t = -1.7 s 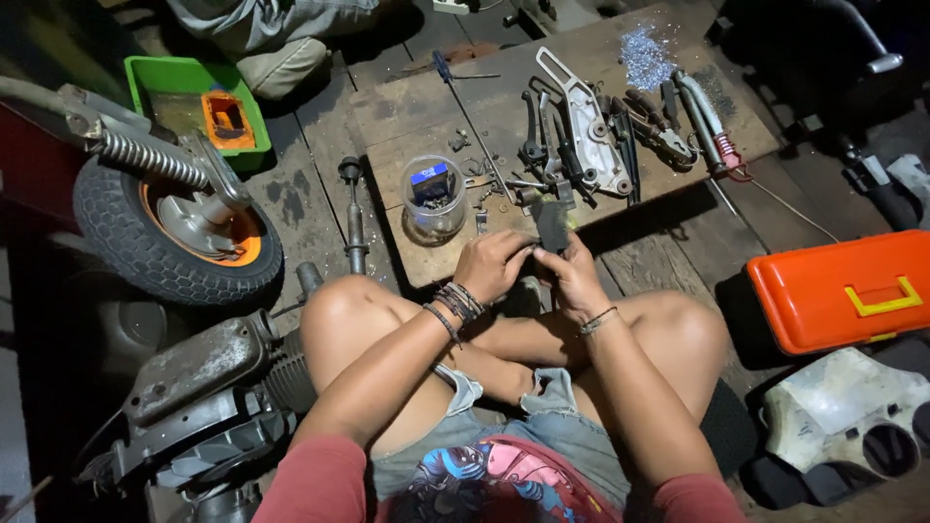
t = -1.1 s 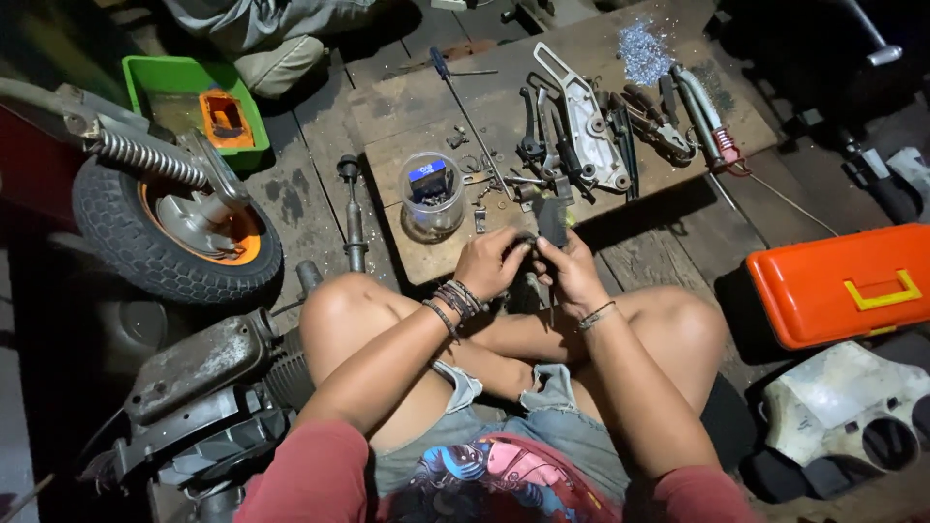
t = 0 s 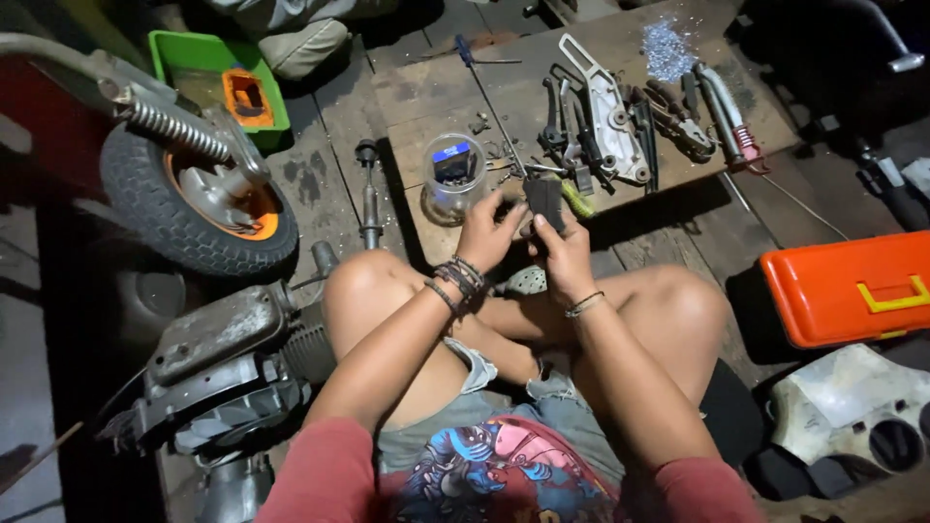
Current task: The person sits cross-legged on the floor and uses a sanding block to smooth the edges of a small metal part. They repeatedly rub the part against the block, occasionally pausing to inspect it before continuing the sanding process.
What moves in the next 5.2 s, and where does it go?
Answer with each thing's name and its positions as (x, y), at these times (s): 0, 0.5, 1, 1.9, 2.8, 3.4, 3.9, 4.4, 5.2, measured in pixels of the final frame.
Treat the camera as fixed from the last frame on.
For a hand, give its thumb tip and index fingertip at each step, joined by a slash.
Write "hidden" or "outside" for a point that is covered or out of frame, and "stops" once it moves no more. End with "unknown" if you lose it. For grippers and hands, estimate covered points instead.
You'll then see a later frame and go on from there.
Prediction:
dark sanding block: (543, 203) (550, 188) (549, 151) (557, 179) (665, 178) (661, 184) (647, 176) (641, 179) (623, 174)
small metal part: (523, 208) (494, 174) (485, 163) hidden hidden hidden hidden hidden (553, 191)
left hand: (522, 205)/(517, 210) (491, 177)/(501, 170) (476, 175)/(488, 157) (510, 184)/(512, 193) (518, 204)/(524, 194) (545, 275)/(541, 272) (541, 276)/(539, 274) (560, 267)/(559, 262) (567, 216)/(560, 180)
right hand: (538, 213)/(538, 227) (552, 214)/(559, 192) (558, 171)/(557, 150) (562, 196)/(560, 173) (662, 197)/(671, 179) (653, 203)/(670, 188) (640, 187)/(648, 165) (635, 190)/(643, 170) (612, 198)/(624, 177)

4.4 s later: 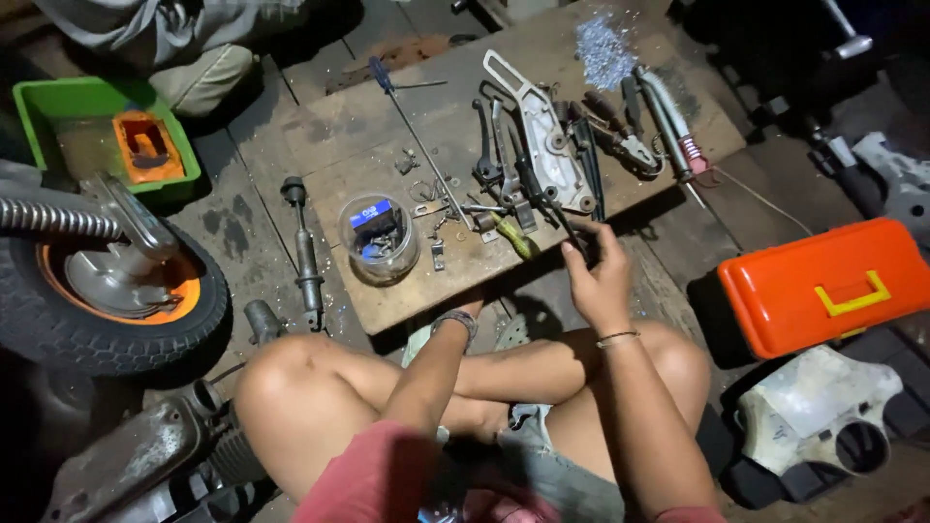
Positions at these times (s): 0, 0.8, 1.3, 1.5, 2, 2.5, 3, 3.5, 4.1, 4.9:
dark sanding block: (573, 235) (548, 244) (472, 250) (426, 266) (442, 276) (485, 263) (499, 251) (445, 288) (461, 295) (454, 288)
small metal part: hidden (478, 249) (382, 251) (383, 242) (375, 269) (432, 304) (464, 279) (406, 256) (401, 272) (428, 269)
left hand: (506, 299)/(505, 290) (496, 278)/(486, 234) (376, 258)/(357, 210) (380, 255)/(361, 207) (364, 275)/(347, 253) (423, 309)/(417, 271) (455, 286)/(457, 264) (398, 259)/(397, 245) (395, 276)/(394, 264) (424, 282)/(422, 268)
right hand: (567, 247)/(574, 225) (540, 270)/(550, 247) (471, 277)/(475, 247) (433, 292)/(433, 265) (459, 299)/(445, 269) (464, 289)/(483, 269) (468, 278)/(494, 256) (454, 304)/(453, 287) (468, 307)/(447, 284) (467, 301)/(447, 283)

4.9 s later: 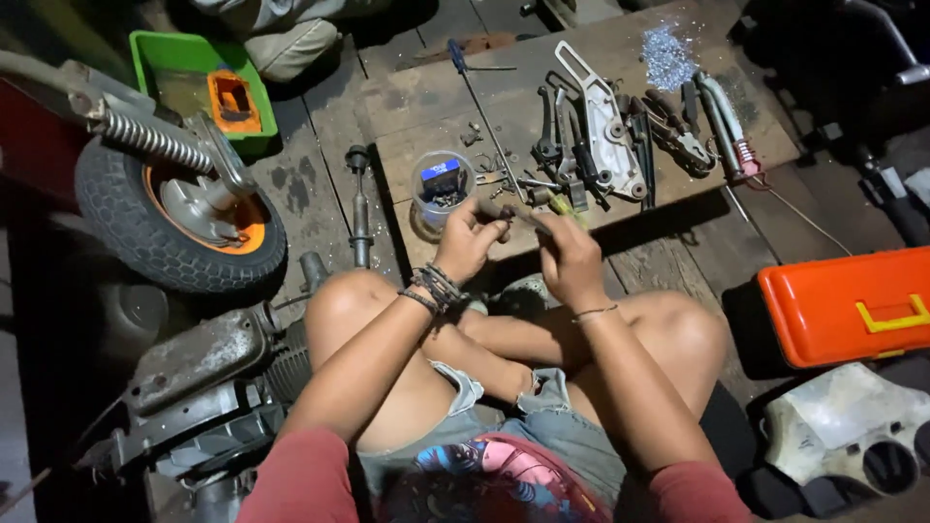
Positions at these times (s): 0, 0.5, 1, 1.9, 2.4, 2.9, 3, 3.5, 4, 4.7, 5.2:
dark sanding block: (535, 222) (548, 209) (533, 220) (541, 211) (533, 213) (551, 210) (553, 206) (549, 214) (549, 213) (559, 213) (563, 211)
small metal part: (507, 214) (497, 212) (508, 211) (495, 204) (506, 203) (496, 203) (500, 209) (524, 236) (526, 238) stops
left hand: (503, 224)/(502, 213) (490, 218)/(490, 208) (501, 219)/(500, 210) (488, 210)/(488, 201) (499, 212)/(499, 203) (487, 211)/(486, 201) (495, 215)/(493, 203) (524, 244)/(517, 235) (528, 250)/(519, 236) (527, 251)/(518, 240) (524, 252)/(512, 243)
right hand: (544, 237)/(530, 215) (562, 231)/(550, 207) (542, 233)/(529, 212) (553, 233)/(542, 209) (550, 239)/(537, 211) (562, 230)/(553, 214) (556, 227)/(551, 214) (533, 233)/(539, 230) (536, 231)/(545, 230) (532, 240)/(546, 236) (536, 240)/(548, 234)

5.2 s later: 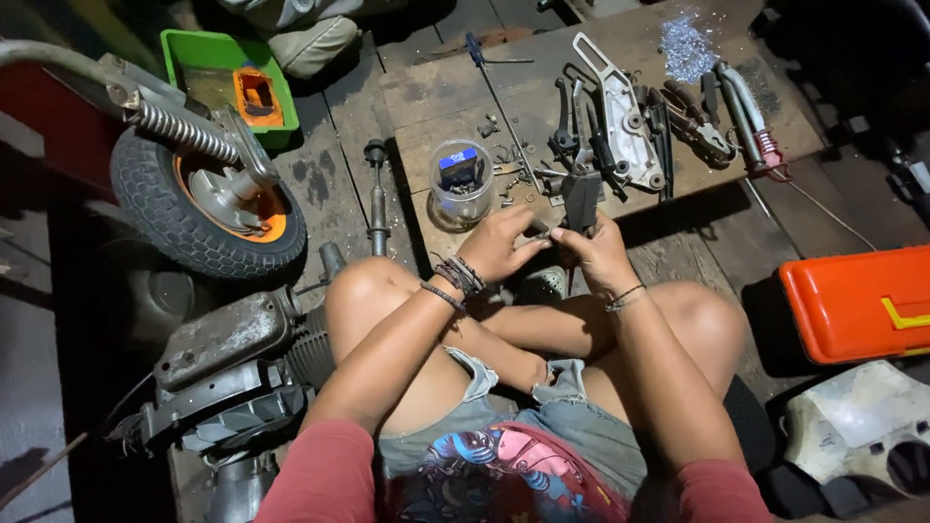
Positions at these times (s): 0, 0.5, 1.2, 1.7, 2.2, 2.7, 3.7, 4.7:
dark sanding block: (581, 203) (568, 204) (597, 195) (620, 188) (618, 195) (521, 178) (599, 184) (574, 217)
small metal part: (546, 234) (519, 199) (449, 154) (456, 160) (465, 172) (460, 161) (551, 214) (542, 216)
left hand: (542, 244)/(530, 234) (518, 204)/(519, 194) (446, 166)/(446, 145) (452, 168)/(453, 151) (462, 180)/(460, 165) (463, 165)/(459, 159) (549, 228)/(544, 206) (538, 221)/(536, 217)
right hand: (554, 233)/(567, 227) (573, 217)/(571, 222) (601, 215)/(605, 212) (614, 208)/(624, 192) (615, 211)/(627, 192) (522, 203)/(531, 191) (572, 206)/(583, 214) (577, 234)/(579, 231)

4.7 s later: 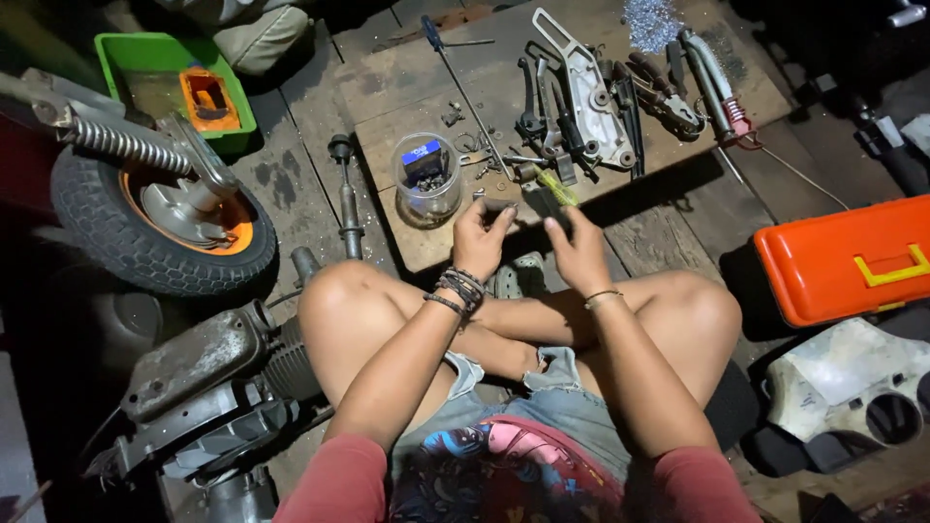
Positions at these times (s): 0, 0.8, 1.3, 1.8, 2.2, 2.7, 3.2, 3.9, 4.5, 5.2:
dark sanding block: (545, 205) (545, 215) (545, 212) (549, 213) (537, 222) (544, 209) (537, 218) (540, 222) (546, 214) (549, 214)
right hand: (550, 222)/(552, 218) (550, 233)/(552, 214) (547, 234)/(547, 214) (552, 234)/(548, 219) (540, 242)/(537, 226) (550, 231)/(549, 216) (542, 239)/(538, 221) (543, 241)/(535, 230) (549, 238)/(544, 224) (551, 232)/(547, 219)

